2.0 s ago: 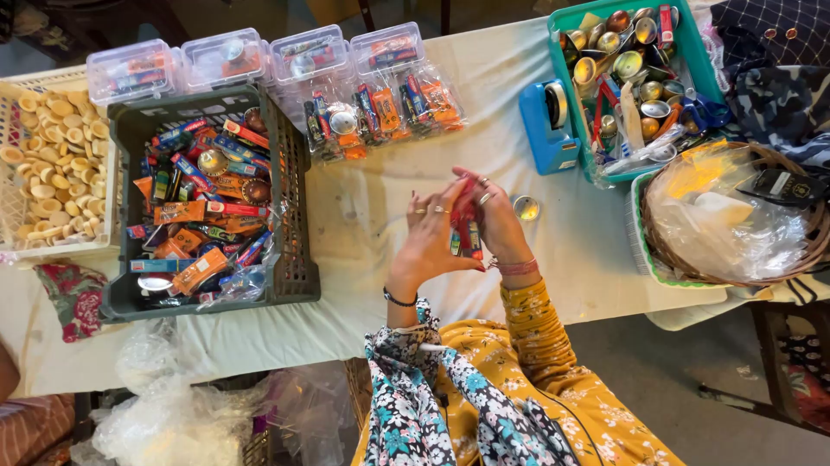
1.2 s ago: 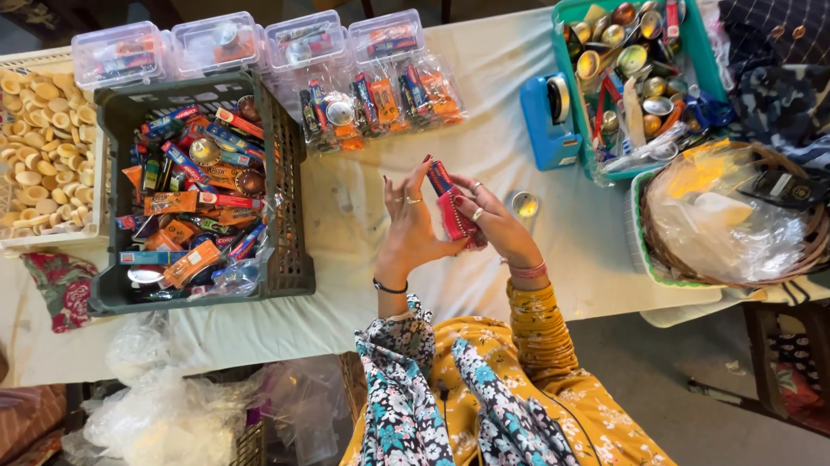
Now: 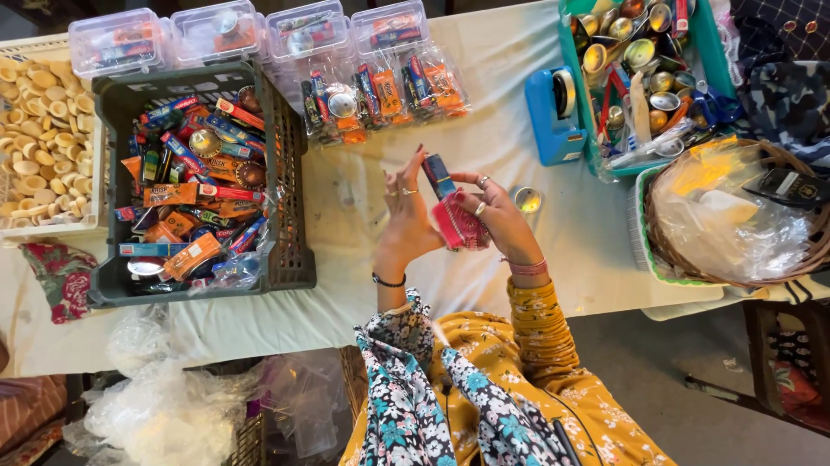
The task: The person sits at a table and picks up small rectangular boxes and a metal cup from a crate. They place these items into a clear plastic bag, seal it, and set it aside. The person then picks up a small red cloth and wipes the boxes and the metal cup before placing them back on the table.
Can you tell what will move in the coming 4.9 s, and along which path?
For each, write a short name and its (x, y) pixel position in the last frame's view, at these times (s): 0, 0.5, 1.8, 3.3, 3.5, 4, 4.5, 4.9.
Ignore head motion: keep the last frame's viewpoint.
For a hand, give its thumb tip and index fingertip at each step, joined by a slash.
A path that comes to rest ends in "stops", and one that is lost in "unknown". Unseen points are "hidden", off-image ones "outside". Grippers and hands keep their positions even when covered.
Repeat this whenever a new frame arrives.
small red patterned cloth: (460, 223) (442, 215) (444, 178) (446, 184) (449, 178) (442, 180) (463, 163) (452, 168)
small blue and red toothpaste box: (441, 181) (434, 176) (435, 186) (434, 179) (439, 178) (423, 170) (447, 160) (434, 156)
left hand: (468, 236)/(418, 155) (463, 231)/(411, 154) (444, 201)/(436, 165) (435, 187)/(449, 180) (421, 178)/(452, 187) (402, 185)/(406, 165) (318, 207)/(356, 172) (346, 172)/(384, 151)
right hand: (460, 195)/(451, 177) (444, 188)/(443, 168) (455, 178)/(450, 162) (440, 199)/(444, 164) (436, 190)/(441, 165) (431, 189)/(438, 164) (447, 168)/(454, 149) (440, 175)/(445, 151)

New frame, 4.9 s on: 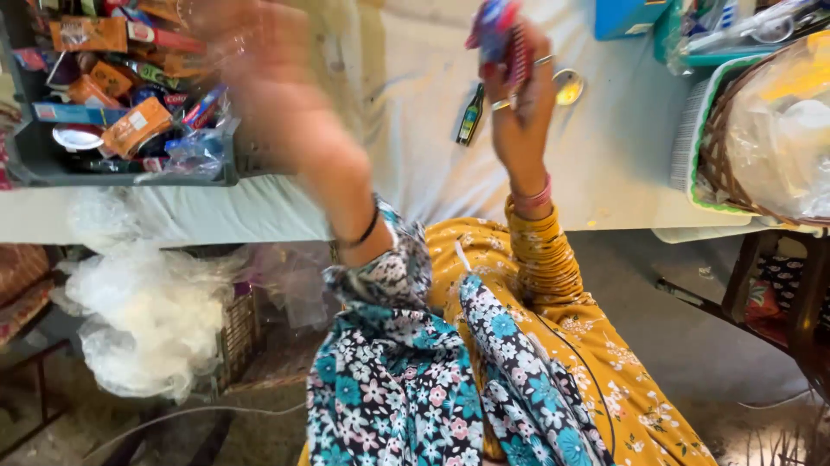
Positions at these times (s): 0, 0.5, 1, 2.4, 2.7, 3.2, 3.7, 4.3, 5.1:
small red patterned cloth: (516, 54) (440, 62) (439, 65) (493, 51) (504, 42) (484, 57) (532, 57) (491, 60) (509, 133)
small blue and red toothpaste box: (494, 31) hidden hidden (545, 39) (538, 43) (524, 49) (529, 92) (475, 48) (532, 79)
small dark green bottle: (471, 116) (471, 116) (471, 116) (471, 116) (471, 116) (471, 116) (471, 116) (471, 116) (496, 139)
left hand: (359, 42)/(416, 9) (414, 31)/(460, 18) (430, 42)/(494, 39) (490, 73)/(505, 75) (471, 68)/(487, 75) (448, 61)/(464, 98) (506, 85)/(512, 113) (471, 71)/(479, 60) (493, 90)/(492, 102)
right hand: (496, 64)/(512, 26) (451, 98)/(445, 38) (459, 84)/(448, 62) (499, 81)/(494, 51) (502, 91)/(503, 38) (487, 89)/(484, 67) (569, 44)/(541, 41) (497, 70)/(495, 56) (528, 104)/(509, 119)

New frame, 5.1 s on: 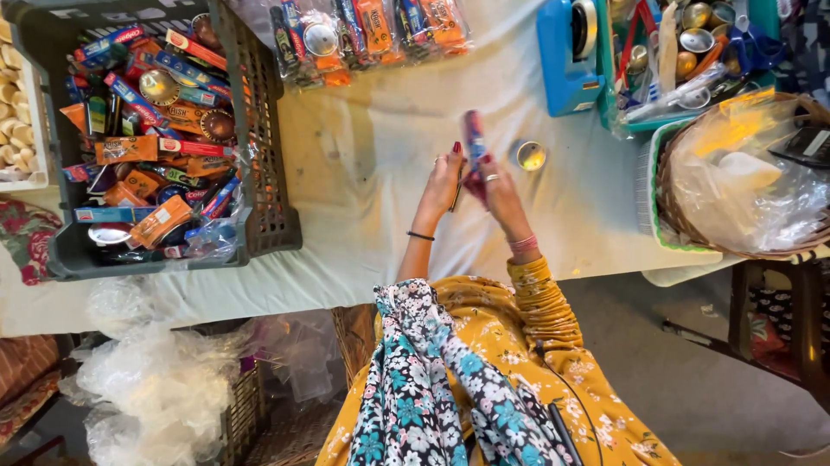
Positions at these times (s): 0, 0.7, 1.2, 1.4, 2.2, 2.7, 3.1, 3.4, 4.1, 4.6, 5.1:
small red patterned cloth: (475, 185) (466, 178) (465, 167) (462, 173) (447, 168) (434, 172) (445, 175) (444, 167) (444, 171) (445, 157) (445, 160)
small blue and red toothpaste box: (475, 140) (547, 173) stops
small dark green bottle: (456, 192) (454, 171) (475, 203) (470, 209) (430, 168) (418, 173) (425, 167) (429, 175) (434, 186) (440, 197) (442, 202)
left hand: (456, 151)/(459, 161) (460, 188)/(458, 182) (479, 221)/(460, 191) (470, 217)/(461, 201) (439, 178)/(435, 175) (447, 185)/(425, 166) (446, 198)/(423, 160) (449, 202)/(427, 170) (449, 212)/(437, 202) (452, 212)/(436, 206) (455, 220)/(438, 212)
right hand: (486, 159)/(473, 174) (474, 188)/(469, 175) (485, 169)/(487, 153) (480, 168)/(472, 159) (449, 167)/(441, 157) (453, 186)/(432, 173) (449, 177)/(445, 156) (451, 155)/(439, 148) (449, 157)/(439, 154) (456, 141)/(440, 140) (455, 145)/(442, 144)

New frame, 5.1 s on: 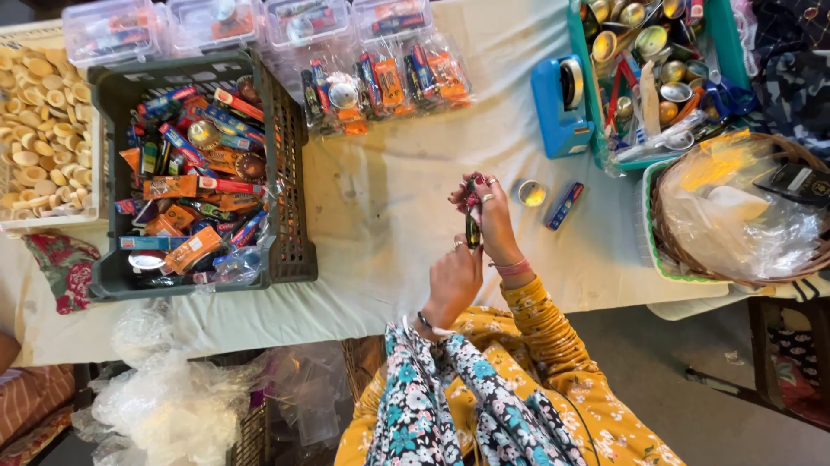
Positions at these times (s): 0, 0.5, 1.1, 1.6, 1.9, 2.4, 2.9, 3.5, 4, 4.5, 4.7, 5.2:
small red patterned cloth: (471, 193) (463, 182) (453, 214) (448, 220) (445, 231) (471, 230) (439, 245) (494, 197) (507, 195) (444, 224) (454, 223) (465, 210)
small dark green bottle: (472, 224) (471, 215) (458, 185) (435, 210) (429, 219) (454, 228) (423, 238) (467, 229) (458, 213) (443, 210) (451, 207) (461, 211)
left hand: (480, 249)/(463, 242) (471, 238)/(475, 246) (449, 228)/(460, 245) (423, 222)/(435, 214) (430, 221)/(438, 213) (447, 219)/(456, 200) (390, 203)/(402, 201) (448, 225)/(452, 212) (460, 234)/(474, 235) (457, 245)/(447, 239) (459, 238)/(447, 235) (465, 238)/(461, 240)
right hand: (480, 179)/(468, 179) (480, 169)/(458, 168) (469, 191)/(446, 202) (437, 224)/(443, 215) (436, 233)/(437, 239) (471, 211)/(457, 248) (445, 228)/(443, 254) (500, 181)/(488, 200) (515, 186)/(506, 187) (445, 220)/(446, 214) (457, 215)/(461, 196) (469, 205)/(461, 198)

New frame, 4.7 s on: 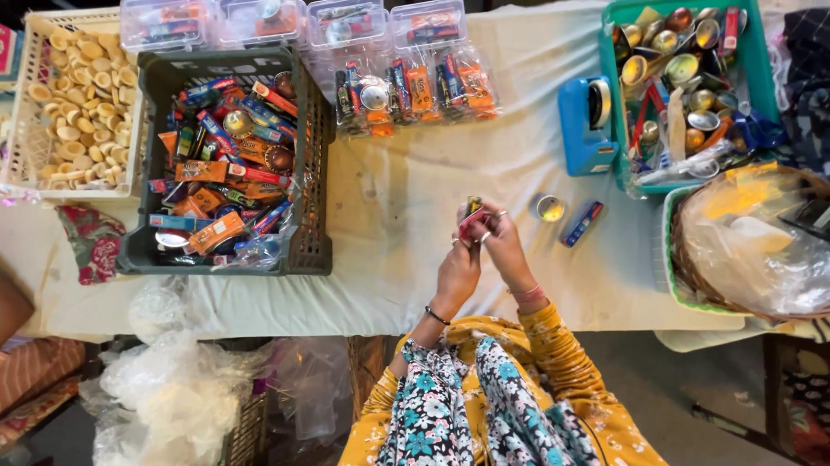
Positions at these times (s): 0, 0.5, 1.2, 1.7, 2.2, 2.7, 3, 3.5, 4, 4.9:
small red patterned cloth: (473, 228) (486, 215) (504, 184) (489, 205) (464, 227) (536, 224) (574, 236) (559, 237) stops
small dark green bottle: (473, 211) (483, 216) (494, 220) (479, 230) (453, 208) (515, 251) (526, 252) (521, 217) (507, 214) (507, 214)
small clear plastic bag: hidden hidden hidden hidden hidden hidden hidden hidden (713, 234) (590, 206)
left hand: (476, 243)/(465, 238) (484, 243)/(479, 245) (487, 245)/(492, 262) (465, 226)/(476, 247) (453, 208)/(462, 204) (511, 262)/(505, 251) (517, 265)/(512, 254) (517, 230)/(508, 220) (606, 224)/(596, 208) (547, 215)/(548, 214)
right hand: (478, 220)/(483, 201) (491, 211)/(483, 203) (512, 183)/(495, 187) (497, 207)/(476, 215) (467, 234)/(460, 224) (547, 223)/(532, 215) (585, 237)/(566, 239) (579, 269)/(599, 251) (722, 252)/(737, 238) (667, 236)/(691, 219)

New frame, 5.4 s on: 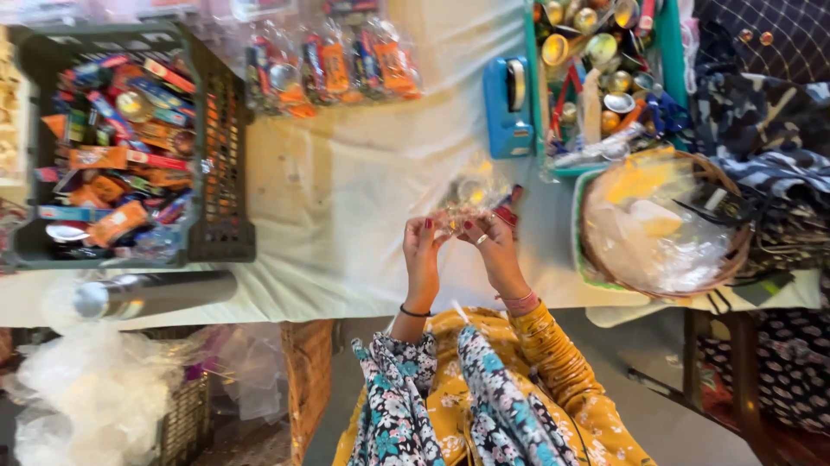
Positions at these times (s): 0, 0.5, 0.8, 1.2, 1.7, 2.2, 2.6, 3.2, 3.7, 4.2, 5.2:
small clear plastic bag: (464, 201) (389, 213) (378, 218) (379, 206) (373, 223) (364, 213) (373, 227) (368, 231) (379, 228) (375, 221) (387, 218)
left hand: (427, 221)/(427, 222) (365, 222)/(355, 209) (356, 213)/(347, 222) (349, 204)/(343, 208) (347, 209)/(348, 200) (313, 198)/(289, 189) (342, 195)/(331, 194) (356, 200)/(359, 202) (340, 196)/(357, 202) (347, 208)/(358, 207) (340, 194)/(315, 174)
right hand: (469, 221)/(465, 214) (401, 237)/(399, 233) (401, 235)/(401, 231) (413, 220)/(415, 210) (406, 239)/(405, 235) (406, 229)/(405, 225) (413, 226)/(413, 221) (409, 233)/(407, 227) (417, 218)/(416, 222) (421, 210)/(419, 209) (440, 204)/(436, 201)

